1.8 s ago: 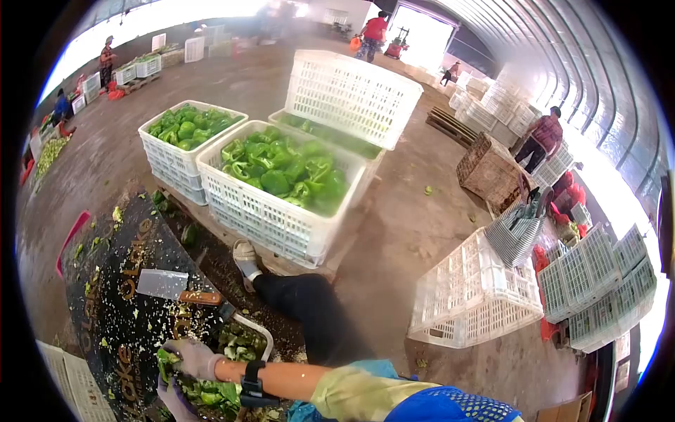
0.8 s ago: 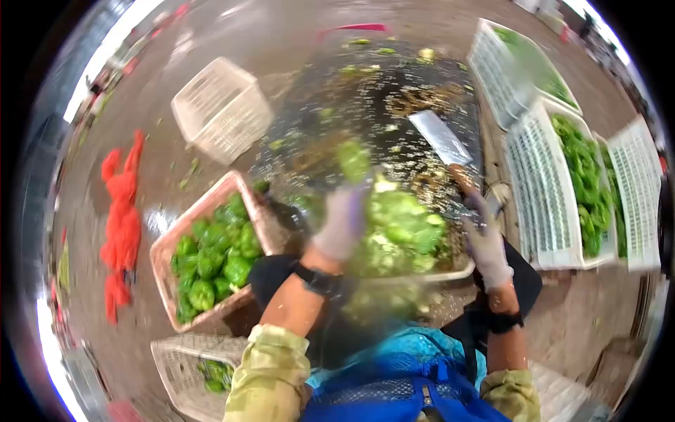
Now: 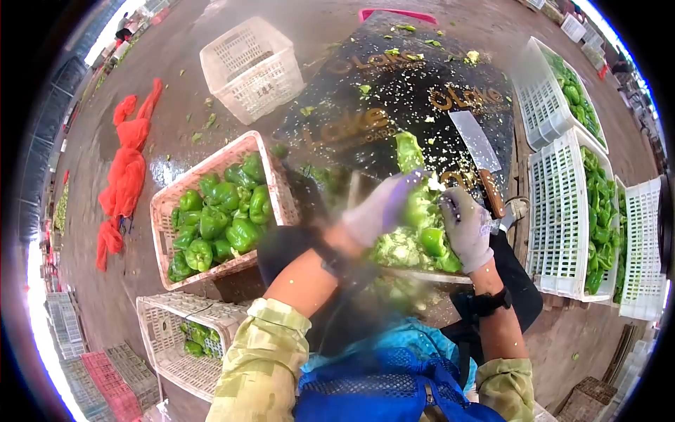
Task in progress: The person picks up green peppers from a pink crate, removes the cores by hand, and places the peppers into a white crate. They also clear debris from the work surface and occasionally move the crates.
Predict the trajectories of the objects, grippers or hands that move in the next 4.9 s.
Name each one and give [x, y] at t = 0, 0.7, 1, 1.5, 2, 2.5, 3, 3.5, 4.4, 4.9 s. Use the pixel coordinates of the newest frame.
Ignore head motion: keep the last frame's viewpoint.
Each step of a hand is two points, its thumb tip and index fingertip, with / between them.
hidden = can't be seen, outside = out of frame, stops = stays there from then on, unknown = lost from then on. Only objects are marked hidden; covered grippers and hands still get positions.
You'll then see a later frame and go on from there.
stack of green pepper halves: [422, 200] [428, 203] [415, 183] [474, 192] [443, 206] [424, 172] [422, 184] [429, 212] [598, 240] [598, 240]
left hand: [413, 216]/[432, 177] [414, 197]/[433, 177] [419, 203]/[425, 169] [378, 138]/[389, 139] [391, 164]/[398, 159] [397, 159]/[431, 157] [422, 163]/[435, 157] [447, 212]/[458, 181] [436, 161]/[433, 153] [470, 144]/[470, 129]
right hand: [446, 207]/[447, 195] [479, 192]/[473, 187] [428, 244]/[435, 196] [490, 189]/[469, 176] [444, 202]/[443, 186] [442, 207]/[420, 192] [453, 207]/[468, 175] [469, 207]/[459, 195] [585, 273]/[590, 266] [610, 275]/[617, 268]

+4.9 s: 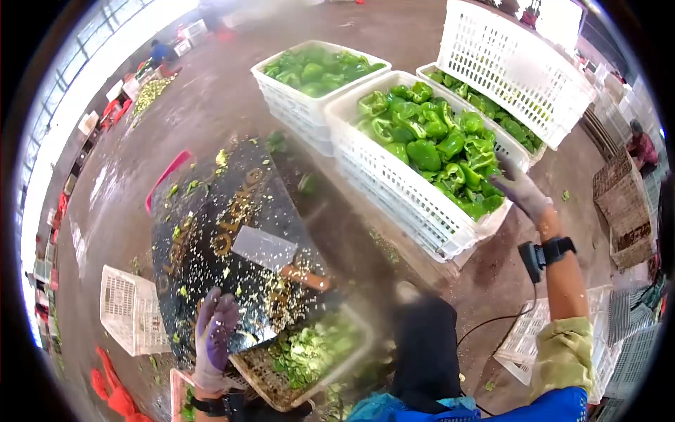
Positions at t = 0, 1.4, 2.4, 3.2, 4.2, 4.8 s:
left hand: [220, 318]/[219, 295] [391, 153]/[387, 141] [385, 129]/[380, 113] [384, 132]/[382, 117] [282, 216]/[276, 191] [213, 316]/[207, 296]
right hand: [492, 179]/[496, 154] [457, 185]/[446, 180] [397, 121]/[376, 98] [414, 126]/[400, 108] [438, 154]/[429, 124] [442, 199]/[446, 175]

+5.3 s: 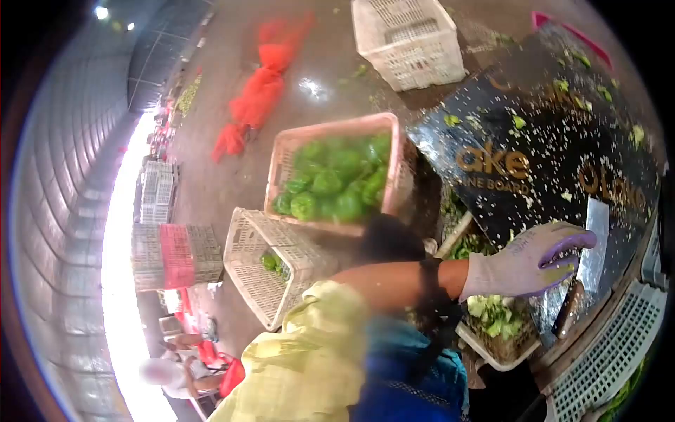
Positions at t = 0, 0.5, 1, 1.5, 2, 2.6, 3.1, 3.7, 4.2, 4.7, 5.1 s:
cleaver with wooden handle: [589, 262] [589, 262] [589, 262] [589, 262] [590, 261] [578, 260] [529, 274] [527, 247] [578, 221] [542, 217] [536, 221]
green bell pepper: hidden hidden [294, 212] [299, 206] [436, 181] [513, 228] [518, 228] [525, 223] [541, 209] [580, 220] [580, 220]
left hand: [569, 268]/[589, 240] [298, 237]/[302, 210] [301, 221]/[282, 200] [298, 202]/[295, 190] [426, 182]/[430, 152] [501, 242]/[500, 205] [501, 241]/[503, 205] [504, 242]/[508, 211] [513, 229]/[507, 182] [352, 174]/[336, 148] [329, 190]/[331, 175]
right hand: [595, 398]/[610, 393] [583, 415]/[603, 409] unknown

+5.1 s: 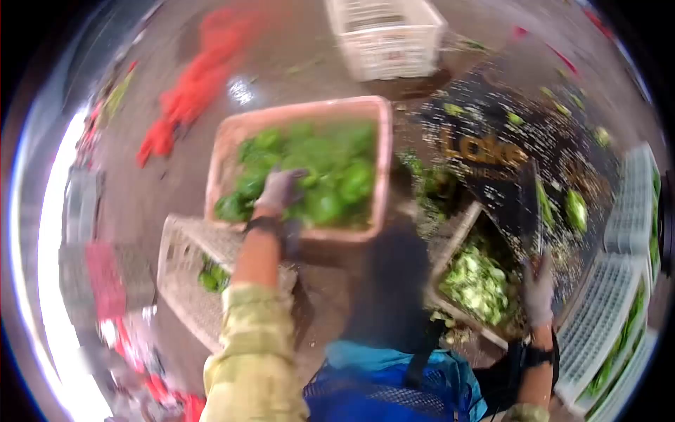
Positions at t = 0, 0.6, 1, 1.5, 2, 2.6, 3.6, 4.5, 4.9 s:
cleaver with wooden handle: [532, 211] [558, 229] [557, 251] [563, 246] [541, 189] [526, 218] [546, 225] [576, 260] [571, 268]
green bell pepper: [290, 190] [531, 206] [518, 212] [526, 214] [533, 209] [529, 156] stops
green pepper half: hidden hidden hidden hidden hidden hidden hidden [539, 254] [557, 313]
left hand: [304, 185]/[305, 166] [533, 225]/[536, 179] [518, 237]/[511, 186] [521, 239]/[513, 188] [525, 232]/[517, 182] [437, 122]/[424, 109] [423, 188]/[423, 185] [545, 266]/[556, 260] [546, 315]/[570, 283]
right hand: [528, 264]/[544, 246] [548, 275]/[553, 261] [547, 310]/[563, 288] [559, 301]/[569, 284] [540, 244]/[550, 227] [527, 266]/[536, 247] [541, 274]/[551, 257] [554, 295]/[575, 280] [552, 329]/[572, 300]

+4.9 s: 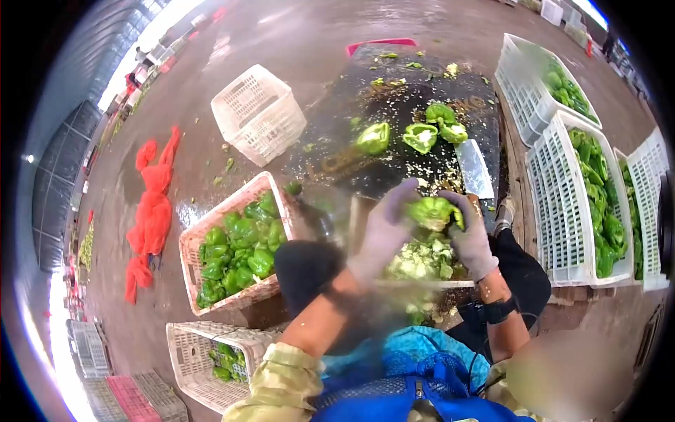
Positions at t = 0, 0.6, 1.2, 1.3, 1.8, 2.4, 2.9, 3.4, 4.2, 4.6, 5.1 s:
green pepper half: [432, 213] [437, 231] [411, 228] [390, 219] [387, 217] [608, 212] [602, 233] hidden hidden hidden hidden
left hand: [412, 220]/[415, 184] [417, 206]/[439, 202] [409, 215]/[401, 200] [393, 206]/[391, 194] [395, 215]/[395, 197] [390, 196]/[396, 179] [397, 190]/[397, 174] [289, 170]/[302, 157] [319, 212]/[322, 202] [330, 218]/[332, 212] [324, 216]/[327, 206]
right hand: [449, 229]/[441, 194] [430, 241]/[432, 218] [420, 247]/[435, 231] [432, 246]/[446, 228] [438, 236]/[451, 199] [606, 210]/[616, 209] [601, 237]/[605, 231] [564, 209]/[562, 186] [408, 194]/[408, 175] [457, 177]/[459, 166] [463, 184]/[463, 169]

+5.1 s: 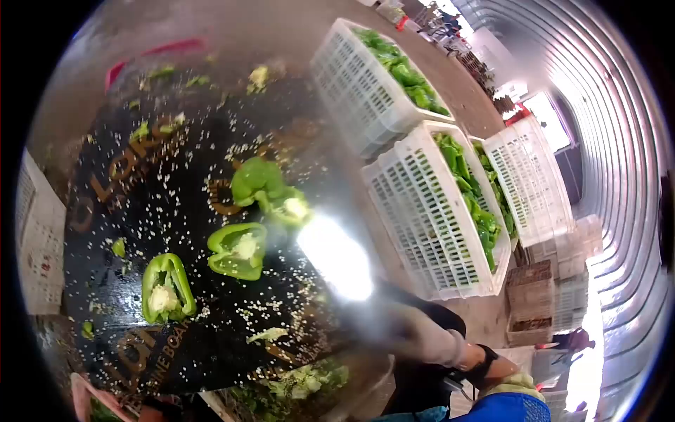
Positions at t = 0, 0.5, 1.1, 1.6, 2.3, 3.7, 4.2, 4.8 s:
cleaver with wooden handle: [337, 262] [336, 261] [399, 283] [353, 386] [271, 325] [383, 314] stops
small green bell pepper: hidden outside [278, 355] [278, 364] [278, 363] outside outside outside
left hand: [163, 377]/[154, 357] outside [304, 366]/[241, 342] [294, 377]/[229, 362] [274, 383]/[246, 363] outside outside outside
right hand: [370, 338]/[352, 305] [354, 319]/[354, 276] [423, 355]/[416, 316] [403, 408]/[394, 391] [322, 360]/[307, 333] outside outside outside

